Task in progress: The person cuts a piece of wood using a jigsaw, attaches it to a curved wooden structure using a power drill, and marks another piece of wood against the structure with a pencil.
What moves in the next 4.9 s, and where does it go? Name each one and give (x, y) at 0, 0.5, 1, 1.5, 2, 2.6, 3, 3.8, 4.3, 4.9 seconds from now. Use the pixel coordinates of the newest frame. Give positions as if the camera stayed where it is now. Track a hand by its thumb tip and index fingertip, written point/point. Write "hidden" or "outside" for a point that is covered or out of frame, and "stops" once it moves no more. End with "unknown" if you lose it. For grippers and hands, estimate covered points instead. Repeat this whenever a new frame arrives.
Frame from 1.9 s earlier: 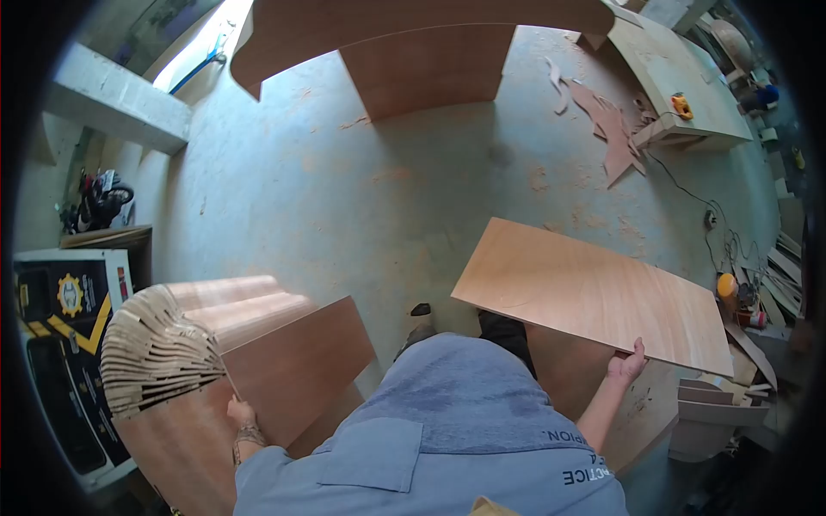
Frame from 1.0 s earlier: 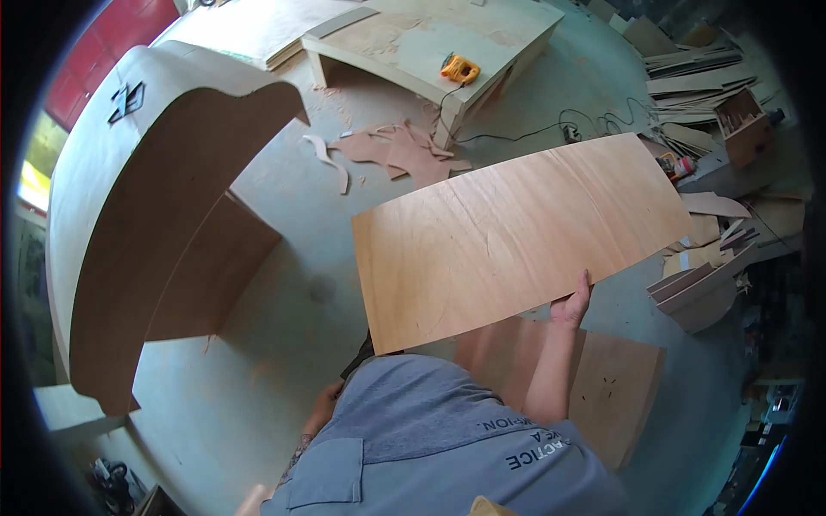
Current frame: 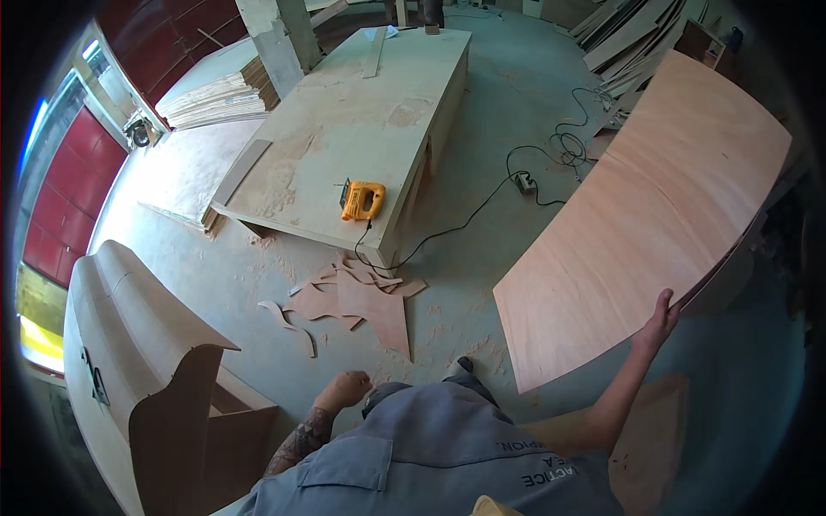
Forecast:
light rectangular plywood sheet: (658, 226) (467, 117) (415, 135) (397, 149) (397, 167) (402, 184) stops
yellow jigsaw: (363, 201) (363, 201) (363, 201) (363, 201) (360, 198) (375, 181) (401, 189) stops
left hand: (371, 386)/(366, 382) (433, 164)/(446, 174) (393, 142)/(400, 158) (390, 171)/(396, 183) (386, 200)/(367, 195) (381, 173)/(377, 181) (405, 187)/(400, 189) stops
right hand: (669, 291)/(674, 283) (538, 103)/(534, 99) (436, 14)/(424, 17) (471, 170)/(482, 169) (471, 173)/(487, 182) (482, 199)/(501, 203) (484, 196)/(496, 201) (489, 183)/(500, 187) stops

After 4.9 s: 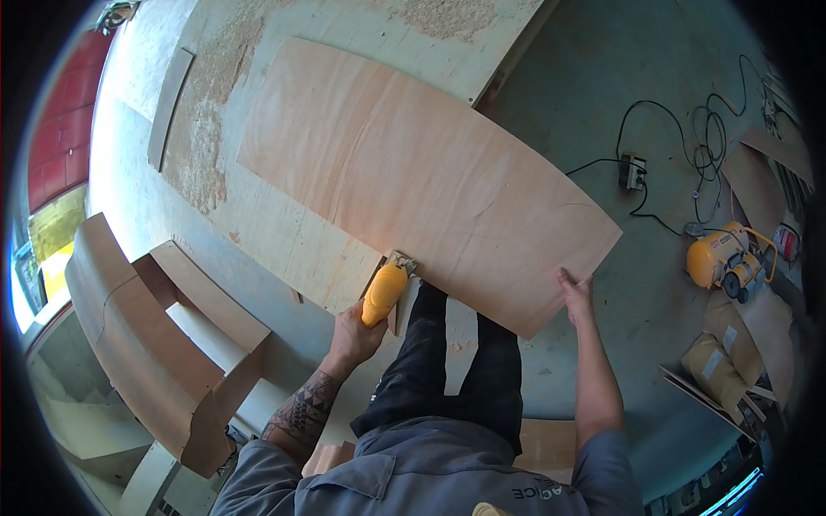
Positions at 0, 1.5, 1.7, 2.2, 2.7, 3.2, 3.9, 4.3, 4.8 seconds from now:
light rectangular plywood sheet: (418, 181) (423, 183) (424, 183) (426, 183) (427, 183) (428, 183) (432, 184) (435, 184) (441, 187)
yellow jigsaw: (385, 292) (393, 279) (394, 277) (396, 274) (400, 269) (403, 265) (407, 261) (410, 258) (414, 255)
left hand: (384, 317)/(378, 309) (392, 307)/(383, 300) (392, 307)/(383, 298) (394, 303)/(385, 295) (396, 298)/(387, 290) (398, 296)/(389, 288) (400, 290)/(393, 279) (402, 286)/(395, 276) (406, 283)/(397, 274)

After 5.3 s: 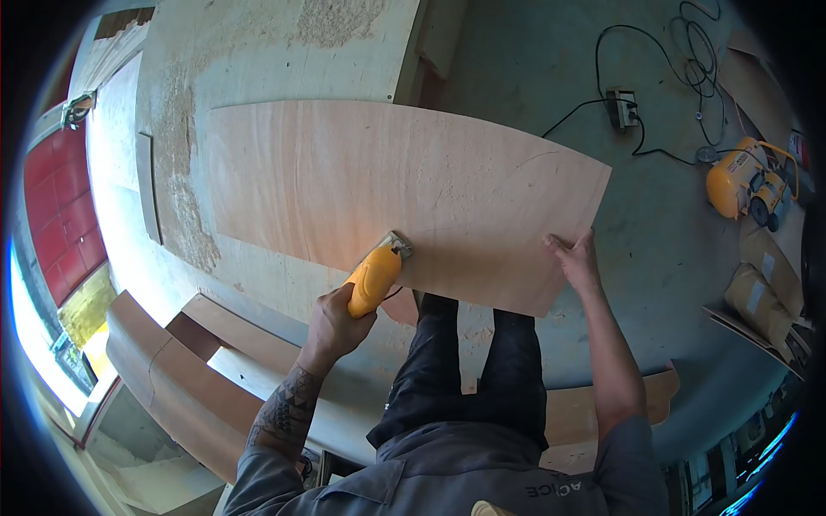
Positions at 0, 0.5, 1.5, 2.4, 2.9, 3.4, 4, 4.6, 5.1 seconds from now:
light rectangular plywood sheet: (404, 196) (407, 195) (406, 195) (415, 200) (425, 197) (436, 195) (437, 197) (430, 197) (439, 197)
yellow jigsaw: (377, 276) (379, 275) (384, 268) (394, 262) (400, 260) (404, 259) (411, 258) (415, 255) (422, 255)
left hand: (372, 308)/(362, 299) (373, 307)/(363, 296) (377, 302)/(367, 292) (389, 296)/(375, 285) (388, 296)/(377, 285) (389, 293)/(380, 281) (395, 291)/(385, 279) (397, 287)/(393, 272) (403, 287)/(399, 272)

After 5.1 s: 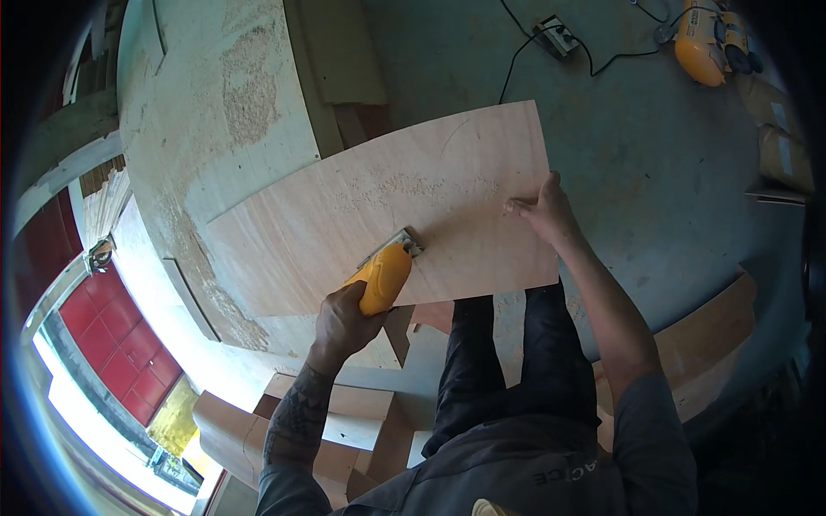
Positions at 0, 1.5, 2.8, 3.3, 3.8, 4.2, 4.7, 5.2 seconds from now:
light rectangular plywood sheet: (388, 217) (395, 219) (360, 238) (367, 236) (374, 229) stops
yellow jigsaw: (386, 273) (394, 273) (367, 288) (374, 283) (378, 279) (382, 278) (386, 276) (390, 272)
left hand: (380, 307)/(371, 296) (389, 306)/(380, 295) (367, 317)/(357, 306) (373, 315)/(361, 306) (377, 312)/(365, 303) (382, 311)/(368, 305) (385, 310)/(372, 303) (390, 305)/(377, 299)
right hand: (509, 200)/(539, 183) (506, 207)/(538, 186) (498, 214)/(529, 186) (494, 222)/(520, 194) stops

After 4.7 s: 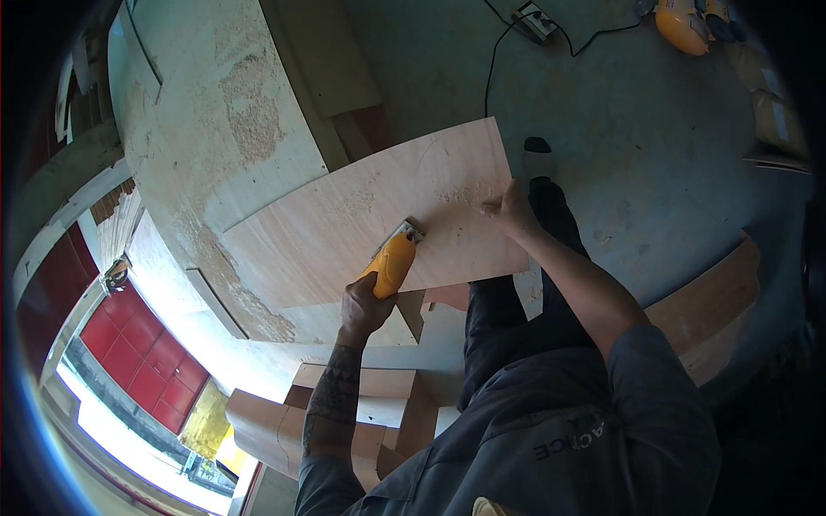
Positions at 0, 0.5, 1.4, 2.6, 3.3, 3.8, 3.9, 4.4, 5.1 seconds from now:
yellow jigsaw: (394, 262) (397, 258) (404, 253) (407, 245) (408, 240) (408, 237) (409, 237) (406, 231) (406, 230)
left hand: (395, 289)/(384, 285) (399, 285)/(388, 282) (406, 279)/(397, 275) (414, 272)/(403, 263) (415, 264)/(404, 256) (418, 257)/(405, 254) stops

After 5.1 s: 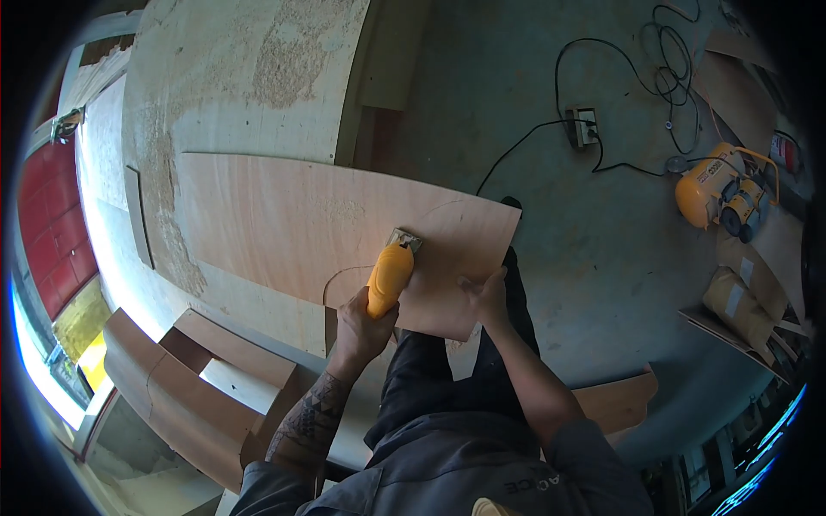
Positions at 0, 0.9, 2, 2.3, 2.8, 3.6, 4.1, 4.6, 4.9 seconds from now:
yellow jigsaw: (391, 275) (396, 265) (402, 253) (405, 250) (409, 245) (414, 239) (419, 235) (425, 231) (428, 230)
left hand: (395, 302)/(381, 300) (400, 293)/(385, 289) (404, 282)/(390, 278) (407, 279)/(392, 274) (408, 279)/(394, 275) (414, 271)/(400, 265) (417, 266)/(402, 260) (421, 262)/(409, 254) (425, 262)/(410, 254)

